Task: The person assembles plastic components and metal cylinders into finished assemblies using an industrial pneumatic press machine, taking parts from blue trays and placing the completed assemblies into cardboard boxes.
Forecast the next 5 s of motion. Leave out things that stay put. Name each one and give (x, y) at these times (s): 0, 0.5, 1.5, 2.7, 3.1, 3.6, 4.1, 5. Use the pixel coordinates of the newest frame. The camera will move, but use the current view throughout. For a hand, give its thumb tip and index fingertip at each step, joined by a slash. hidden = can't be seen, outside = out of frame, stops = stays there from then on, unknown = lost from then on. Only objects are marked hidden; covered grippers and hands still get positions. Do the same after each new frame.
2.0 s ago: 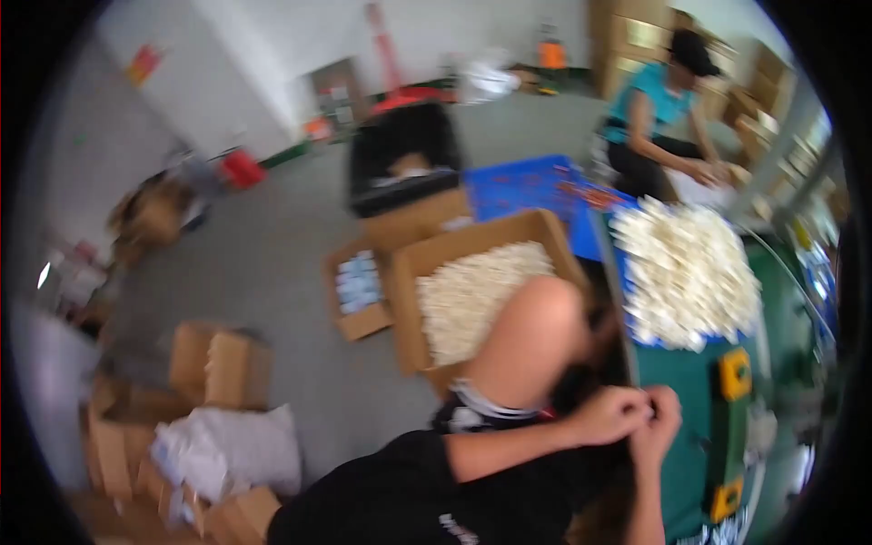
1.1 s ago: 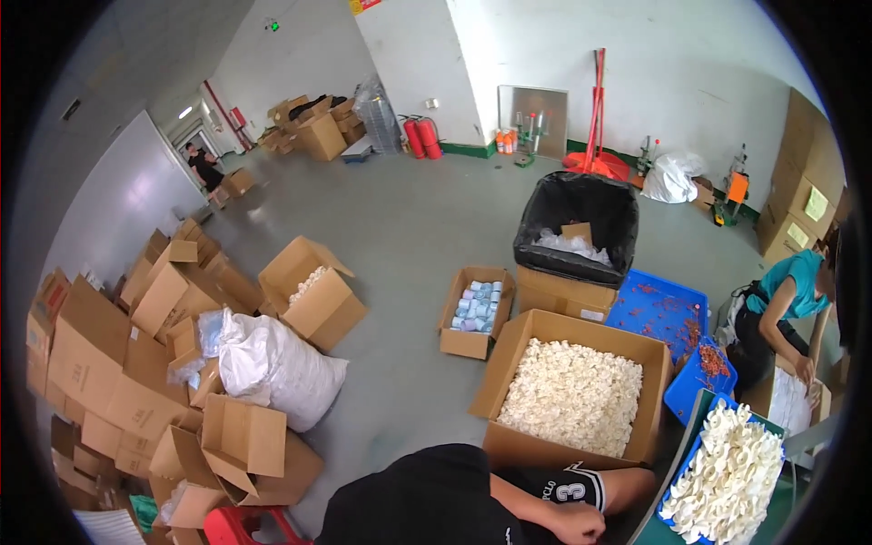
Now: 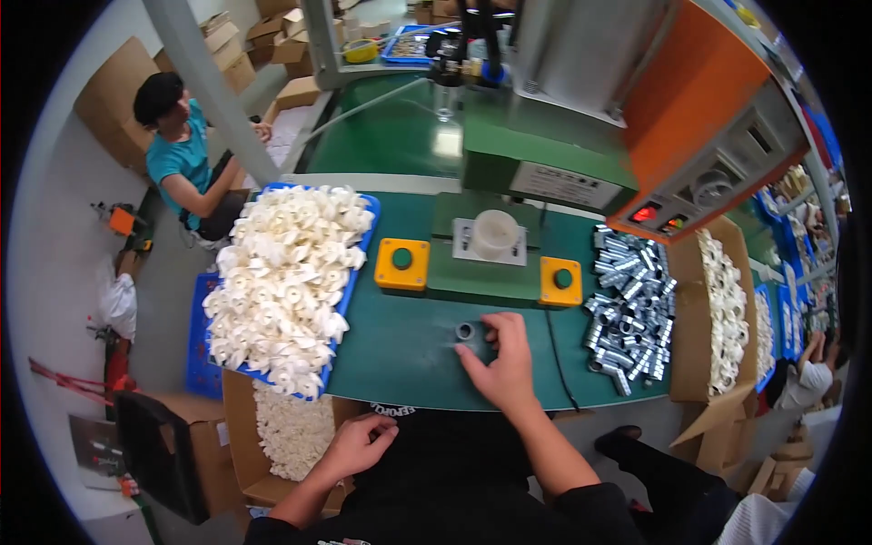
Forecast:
short metal cylinder: (466, 331) (467, 335) (471, 334) (474, 333) (473, 332) (475, 333) (480, 347) (552, 305)
white plastic impeller: hidden hidden hidden hidden hidden (300, 377) (506, 229) (511, 232)
left hand: (393, 431)/(391, 420) (289, 396)/(308, 396) (271, 365)/(277, 374) (239, 380)/(244, 391) (324, 379)/(295, 363) (315, 366)/(303, 363) (492, 243)/(503, 231) (497, 267)/(513, 229)
right hand: (463, 347)/(485, 319) (463, 346)/(474, 328) (463, 349)/(473, 329) (469, 348)/(478, 330) (470, 346)/(478, 328) (468, 348)/(479, 328) (475, 355)/(484, 337) (536, 314)/(552, 297)

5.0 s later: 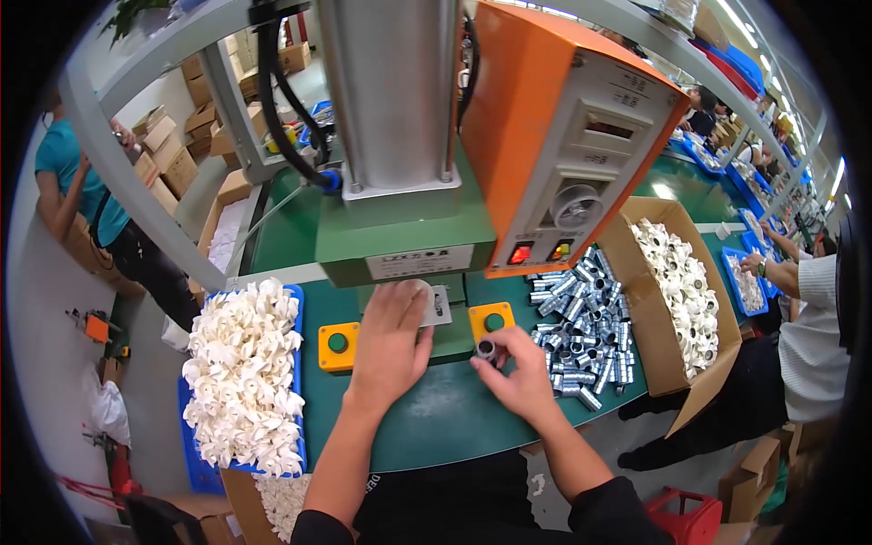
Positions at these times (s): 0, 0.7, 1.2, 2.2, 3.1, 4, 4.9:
short metal cylinder: (486, 350) (448, 283) (447, 394) (441, 393) (441, 393) (441, 393) (433, 300)
left hand: (424, 330)/(426, 292) (373, 369)/(358, 347) (366, 367)/(349, 346) (370, 366)/(352, 348) (282, 344)/(277, 329) (432, 308)/(421, 287) (351, 362)/(342, 343)
right hand: (475, 362)/(485, 342) (415, 290)/(425, 277) (447, 408)/(445, 381) (489, 345)/(501, 322) (412, 306)/(430, 264) (611, 312)/(640, 289) (429, 317)/(442, 294)

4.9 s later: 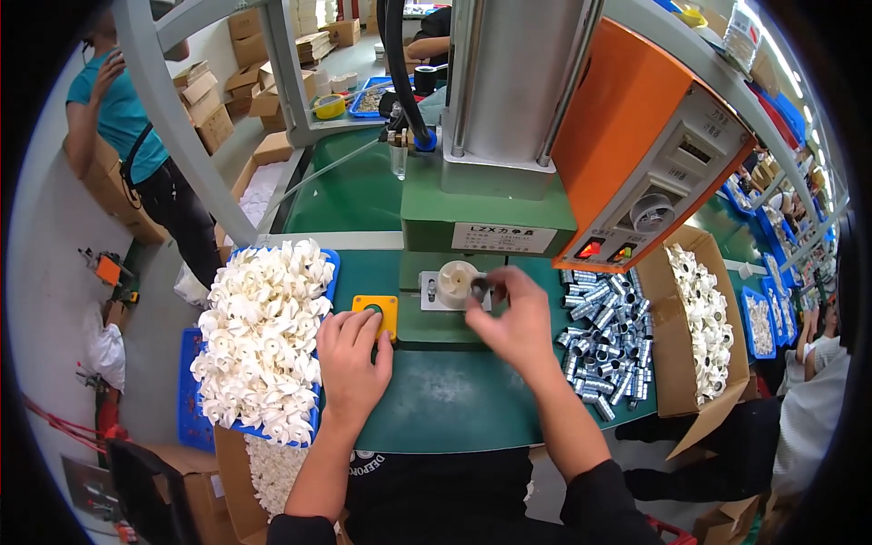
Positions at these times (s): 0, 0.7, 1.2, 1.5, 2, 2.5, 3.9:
short metal cylinder: (480, 286) (476, 265) (459, 396) (464, 389) stops
white plastic impeller: hidden hidden hidden hidden hidden (271, 348) (463, 279)
left hand: (382, 336)/(377, 315) (384, 337)/(379, 313) (399, 333)/(389, 311) (391, 333)/(385, 313) (286, 359)/(262, 335) (275, 351)/(263, 325) (460, 289)/(462, 275)
right hand: (470, 302)/(487, 282) (463, 270)/(481, 250) (468, 410)/(473, 386) (517, 345)/(541, 317) (518, 340)/(533, 320) (464, 300)/(487, 261) (468, 416)/(476, 389)

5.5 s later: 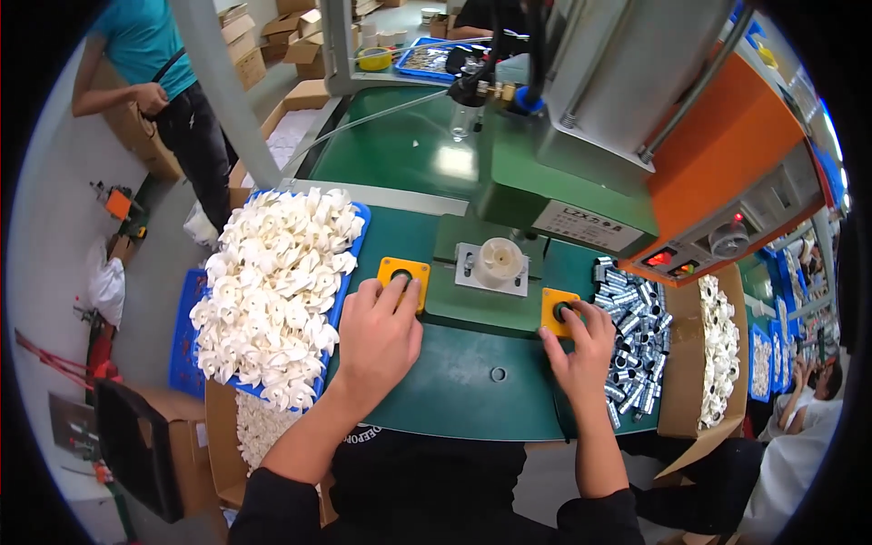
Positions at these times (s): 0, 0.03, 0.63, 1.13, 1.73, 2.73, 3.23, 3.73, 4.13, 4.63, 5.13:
short metal cylinder: (497, 375) (497, 375) (497, 375) (497, 375) (497, 375) (526, 358) (539, 349) (532, 364) (541, 363) hidden hidden
white plastic impeller: (500, 258) (500, 258) (500, 258) (500, 258) (559, 265) hidden hidden hidden hidden hidden hidden
white plastic impeller: hidden hidden (325, 393) (325, 393) (395, 416) (511, 259) (511, 262) (511, 260) (514, 259) (504, 260) (504, 260)
left hand: (407, 317)/(412, 280) (408, 316)/(414, 279) (340, 258)/(337, 238) (355, 377)/(354, 347) (390, 431)/(399, 398) (501, 269)/(505, 243) (505, 264)/(504, 240) (497, 258)/(502, 237) (493, 262)/(495, 242) (491, 280)/(488, 249) (406, 308)/(400, 281)
right hand: (541, 331)/(565, 309) (545, 330)/(567, 309) (547, 335)/(566, 311) (490, 372)/(511, 343) (550, 276)/(578, 258) (479, 385)/(495, 363) (515, 347)/(530, 334) (507, 363)/(523, 356) (514, 365)/(527, 351) (520, 292)/(540, 260) (519, 279)/(532, 225)

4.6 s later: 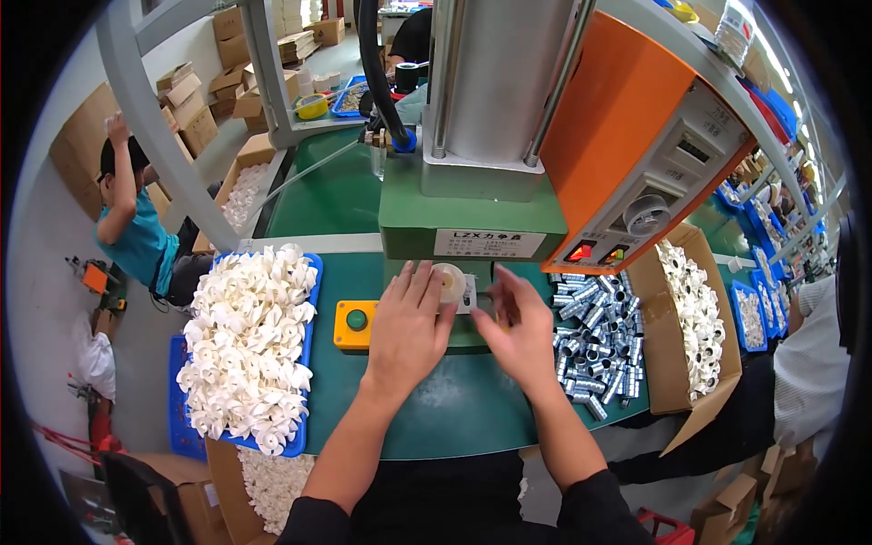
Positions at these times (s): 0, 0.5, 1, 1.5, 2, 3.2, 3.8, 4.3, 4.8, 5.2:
short metal cylinder: hidden hidden hidden hidden hidden (631, 310) (614, 304) (564, 292) (476, 263) (454, 389)
left hand: (445, 304)/(437, 275) (371, 344)/(361, 320) (367, 341)/(366, 318) (311, 322)/(303, 309) (305, 329)/(299, 310) (445, 304)/(441, 267) (441, 313)/(445, 277) (440, 314)/(442, 279) (383, 338)/(370, 309) (365, 352)/(369, 318)
right hand: (475, 309)/(489, 275) (466, 299)/(471, 245) (512, 345)/(530, 319) (487, 332)/(507, 294) (422, 282)/(441, 257) (630, 314)/(631, 300) (604, 313)/(608, 300) (545, 303)/(556, 285) (441, 271)/(462, 252) (450, 410)/(460, 389)

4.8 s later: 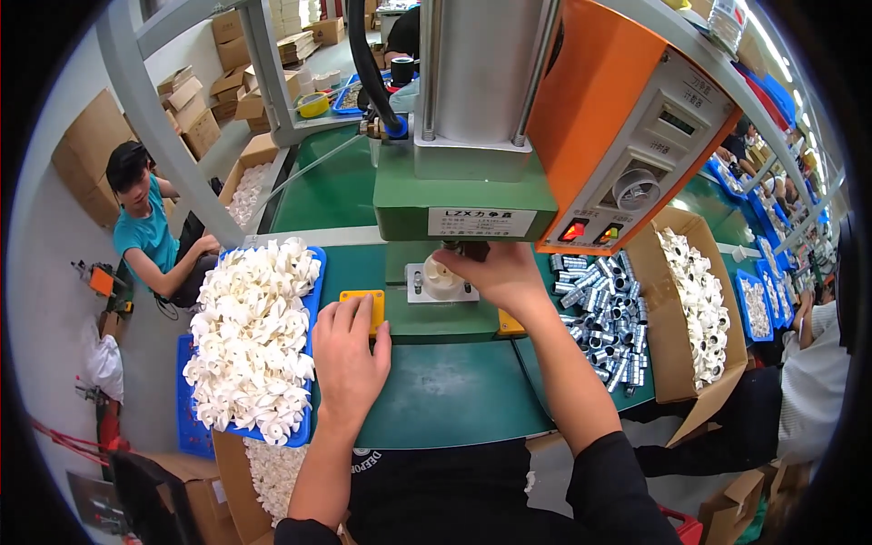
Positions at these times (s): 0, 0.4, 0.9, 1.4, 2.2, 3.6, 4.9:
short metal cylinder: (470, 251) (453, 379) (454, 386) (454, 386) (454, 386) (490, 330) hidden
white plastic impeller: (440, 272) (440, 272) (440, 272) (440, 272) (490, 271) hidden hidden
left hand: (380, 329)/(367, 300) (363, 343)/(366, 309) (368, 350)/(369, 315) (302, 387)/(311, 355) (298, 379)/(307, 371) (439, 299)/(439, 270) (444, 296)/(439, 256)
right hand: (435, 260)/(456, 241) (450, 400)/(460, 379) (508, 330)/(521, 306) (490, 319)/(503, 294) (486, 291)/(504, 260) (472, 339)/(479, 315) (512, 327)/(523, 304)

